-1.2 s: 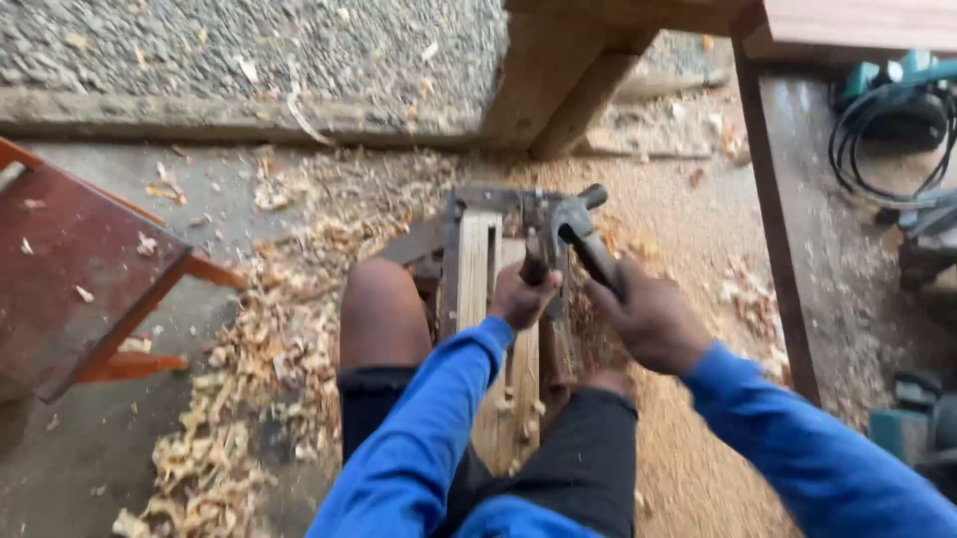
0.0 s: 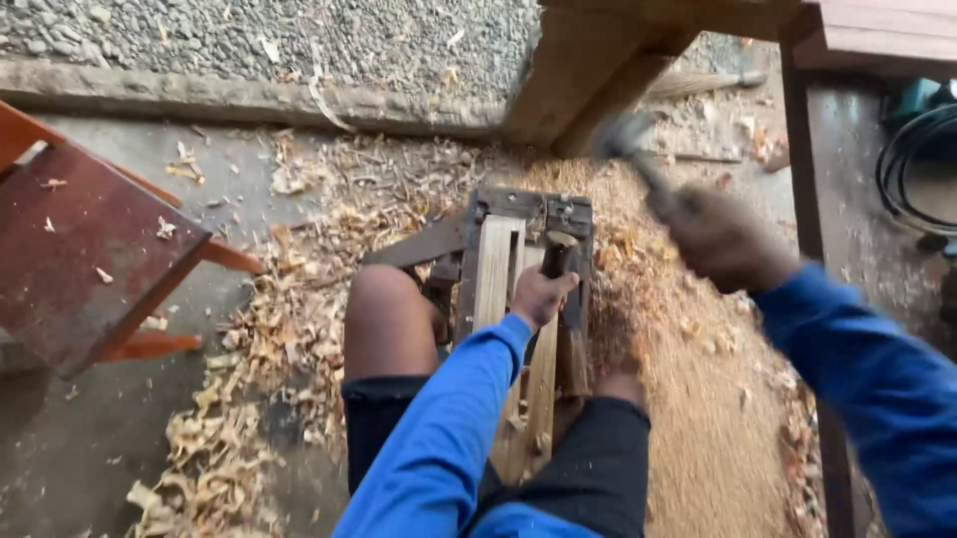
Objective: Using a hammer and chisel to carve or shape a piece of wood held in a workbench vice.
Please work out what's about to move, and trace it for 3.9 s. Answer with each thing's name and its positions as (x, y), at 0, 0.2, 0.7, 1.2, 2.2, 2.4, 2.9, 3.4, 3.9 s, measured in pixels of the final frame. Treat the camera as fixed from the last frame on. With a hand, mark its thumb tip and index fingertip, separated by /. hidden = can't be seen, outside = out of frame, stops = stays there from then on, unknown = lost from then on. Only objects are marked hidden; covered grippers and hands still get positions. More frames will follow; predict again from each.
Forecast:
claw hammer: (646, 169) (857, 50) (669, 418) (656, 466) (646, 447) (645, 448) (668, 472) (563, 512) (580, 509)
wooden-handled chisel: (550, 269) (557, 270) (589, 499) (551, 362) (568, 467) (568, 476) (536, 475) (540, 466) (542, 464)
left hand: (578, 284)/(569, 296) (581, 281)/(572, 293) (586, 508)/(604, 489) (555, 378)/(561, 360) (591, 487)/(596, 473) (593, 506)/(592, 478) (557, 492)/(557, 489) (552, 495)/(559, 488) (559, 479)/(562, 469)
right hand: (663, 204)/(668, 229) (734, 153)/(717, 167) (666, 435)/(652, 454) (647, 473)/(632, 485) (642, 453)/(622, 466) (642, 455)/(622, 468) (652, 499)/(641, 488) outside/(600, 527) outside

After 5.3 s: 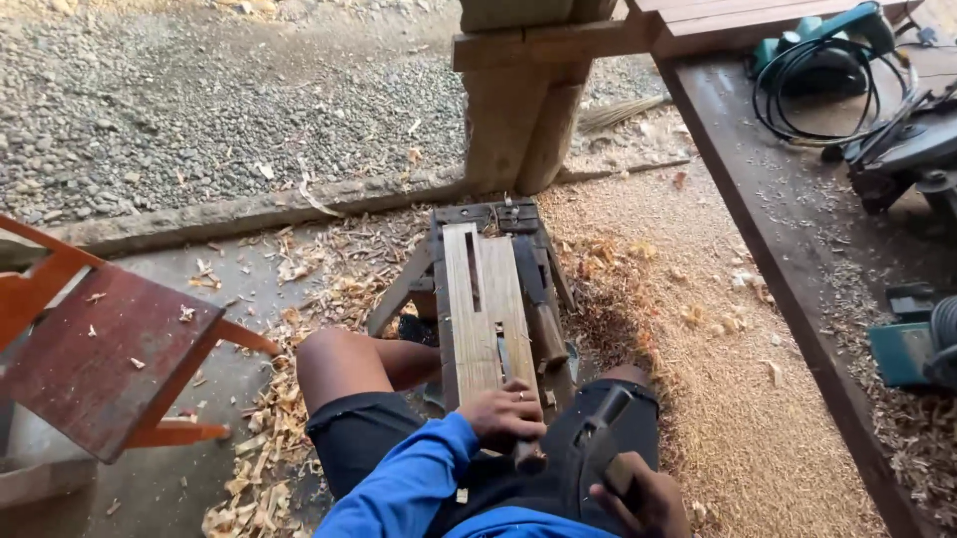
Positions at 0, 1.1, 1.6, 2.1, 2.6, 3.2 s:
claw hammer: (601, 445) (611, 405) (618, 392) (603, 321) (565, 297) (637, 428)
wooden-handled chisel: (519, 421) (466, 227) (489, 271) (500, 283) (516, 323) (480, 245)
left hand: (529, 429)/(542, 428) (502, 231)/(493, 231) (516, 258)/(507, 265) (525, 277)/(518, 270) (539, 326)/(533, 312) (498, 224)/(492, 239)
right hand: (600, 484)/(616, 473) (596, 429)/(607, 428) (604, 417)/(598, 428) (606, 357)/(594, 365) (579, 335)/(600, 335) (644, 436)/(620, 462)

